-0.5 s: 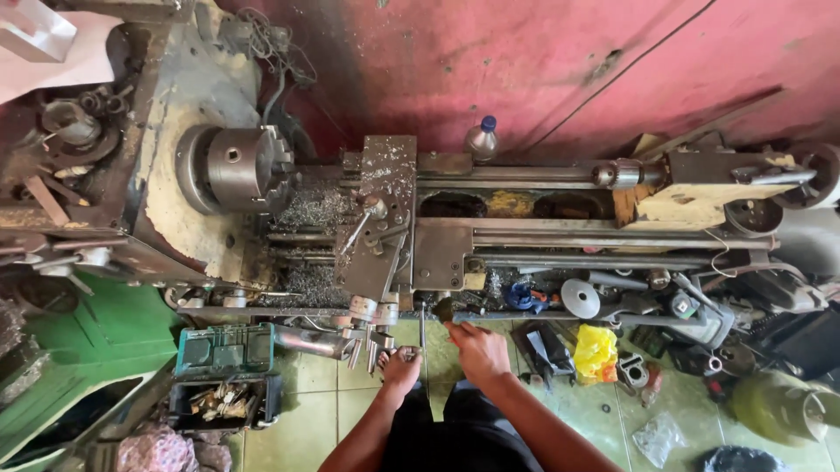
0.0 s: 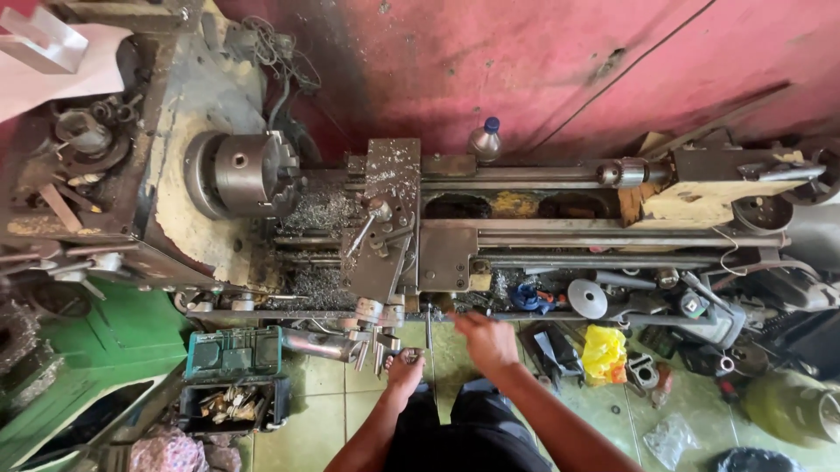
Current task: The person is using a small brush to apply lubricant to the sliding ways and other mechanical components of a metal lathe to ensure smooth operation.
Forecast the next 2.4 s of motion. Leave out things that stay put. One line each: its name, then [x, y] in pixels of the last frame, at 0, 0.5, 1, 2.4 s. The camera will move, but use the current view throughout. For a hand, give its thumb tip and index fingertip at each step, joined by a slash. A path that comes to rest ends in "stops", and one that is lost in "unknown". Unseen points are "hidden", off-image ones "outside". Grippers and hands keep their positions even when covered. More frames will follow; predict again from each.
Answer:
small paint brush: [444, 307] [501, 314] [482, 305] [484, 304]
right hand: [478, 326]/[447, 313] [513, 311]/[516, 320] [498, 298]/[494, 299] [495, 306]/[492, 313]

